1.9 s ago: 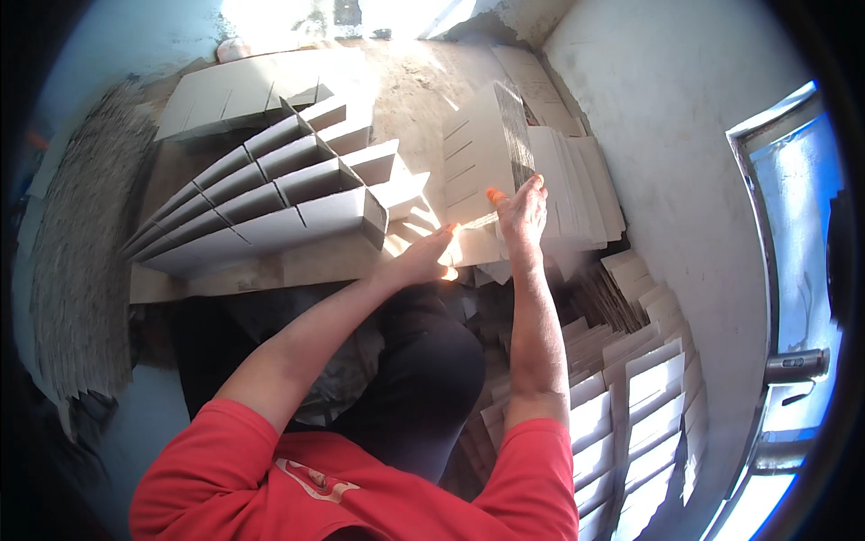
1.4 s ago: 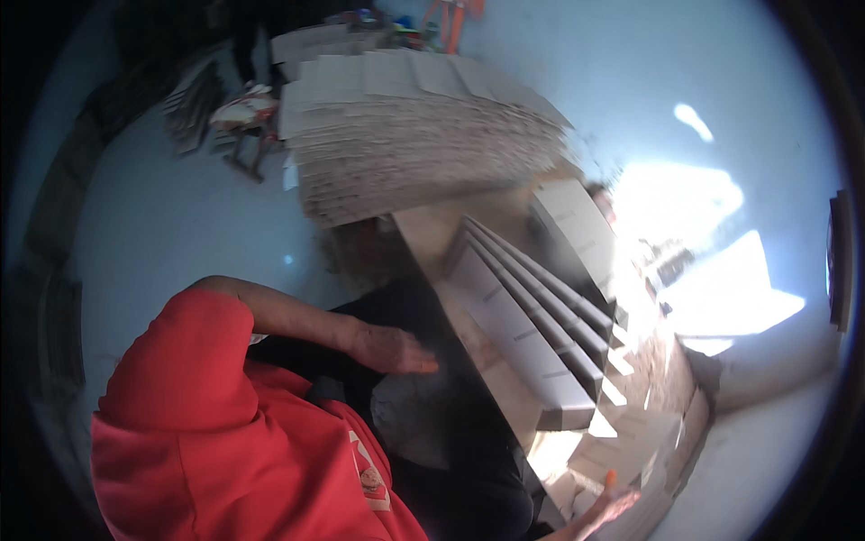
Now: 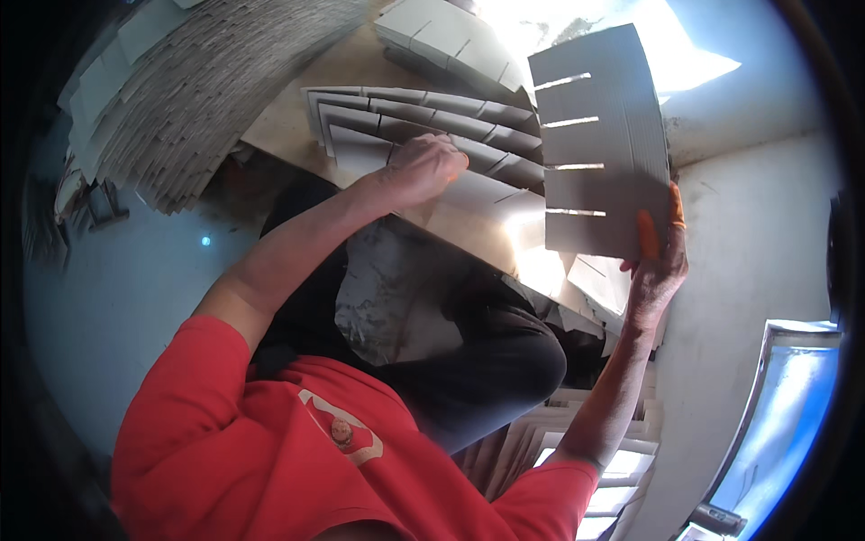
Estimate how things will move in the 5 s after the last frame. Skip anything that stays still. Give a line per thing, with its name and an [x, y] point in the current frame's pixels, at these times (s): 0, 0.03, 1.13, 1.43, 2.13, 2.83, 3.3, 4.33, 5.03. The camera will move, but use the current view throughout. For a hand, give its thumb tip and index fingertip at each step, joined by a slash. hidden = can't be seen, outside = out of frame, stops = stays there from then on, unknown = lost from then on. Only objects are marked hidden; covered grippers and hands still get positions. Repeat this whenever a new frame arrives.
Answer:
cardboard divider grid: [432, 142] [435, 145] [426, 151] [423, 151] [417, 147] [422, 142] [423, 139] [469, 157] [466, 156]
short slotted cardboard sheet: [599, 146] [596, 143] [562, 147] [559, 145] [539, 149] [527, 143] [525, 141] [522, 168] [522, 168]
short slotted cardboard sheet: hidden hidden hidden hidden hidden hidden hidden [618, 245] [678, 249]
left hand: [452, 178]/[457, 173] [457, 182]/[460, 180] [461, 158]/[457, 157] [471, 123]/[457, 113] [446, 95]/[445, 93] [453, 86]/[449, 81] [479, 171]/[470, 152] [458, 190]/[469, 167] [448, 188]/[457, 160]
right hand: [652, 221]/[675, 193] [649, 220]/[672, 190] [605, 212]/[626, 182] [606, 213]/[625, 182] [573, 207]/[590, 169] [557, 200]/[566, 153] [550, 194]/[562, 138] [618, 250]/[650, 252] [668, 284]/[676, 293]

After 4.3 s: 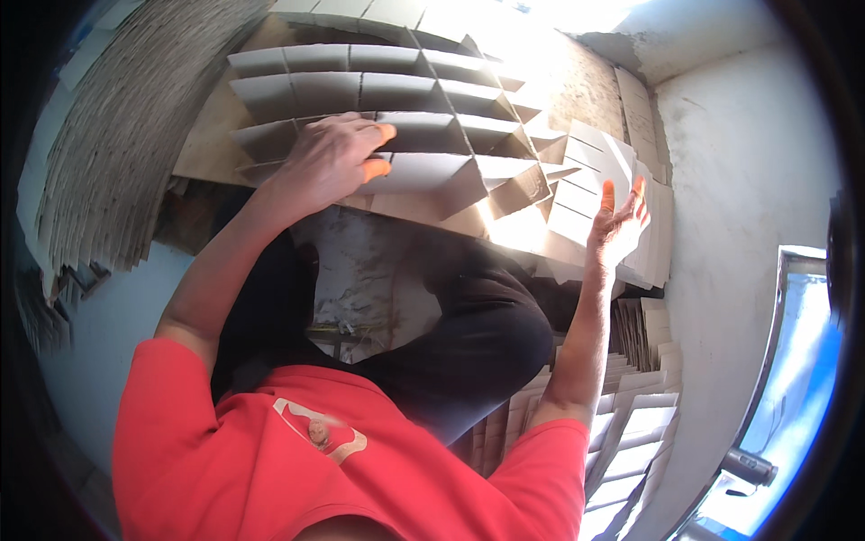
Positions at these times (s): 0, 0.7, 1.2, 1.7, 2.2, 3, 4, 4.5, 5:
cardboard divider grid: [399, 119] [393, 120] [335, 113] [331, 112] [321, 111] [340, 110] [386, 119] [401, 121] [350, 121]
short slotted cardboard sheet: [595, 179] [667, 173] [449, 69] [424, 65] [405, 69] [388, 77] [378, 110] stops
short slotted cardboard sheet: hidden hidden hidden hidden hidden hidden [582, 181] [605, 189] [541, 48]
left hand: [379, 163]/[386, 134] [366, 165]/[368, 131] [357, 168]/[358, 166] [364, 166]/[367, 163] [364, 158]/[363, 161] [366, 159]/[368, 158] [355, 172]/[360, 136] [338, 171]/[342, 136] [290, 181]/[289, 147]
right hand: [596, 185]/[634, 182] [662, 214]/[673, 223] [516, 123]/[544, 56] [493, 116]/[506, 48] [464, 121]/[465, 52] [425, 140]/[421, 79] [589, 158]/[606, 142] [611, 224]/[636, 235] [611, 128]/[647, 85]

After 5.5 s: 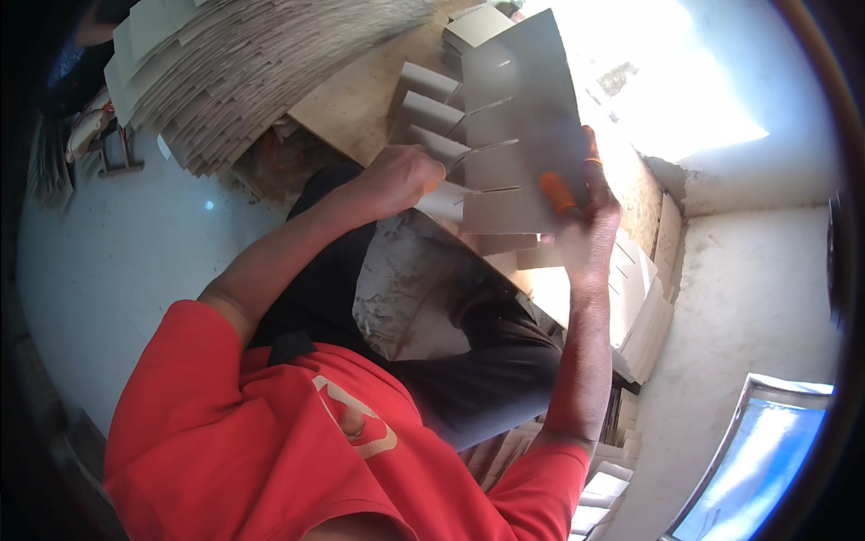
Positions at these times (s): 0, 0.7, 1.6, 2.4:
cardboard divider grid: [453, 142] [493, 152] [540, 193] [536, 509]
short slotted cardboard sheet: [520, 128] [463, 134] hidden hidden
left hand: [424, 182]/[429, 180] [430, 182]/[438, 166] [464, 119]/[480, 109] [488, 227]/[528, 214]
right hand: [561, 178]/[572, 139] [469, 201]/[488, 153] [513, 189]/[532, 159] outside/[572, 539]

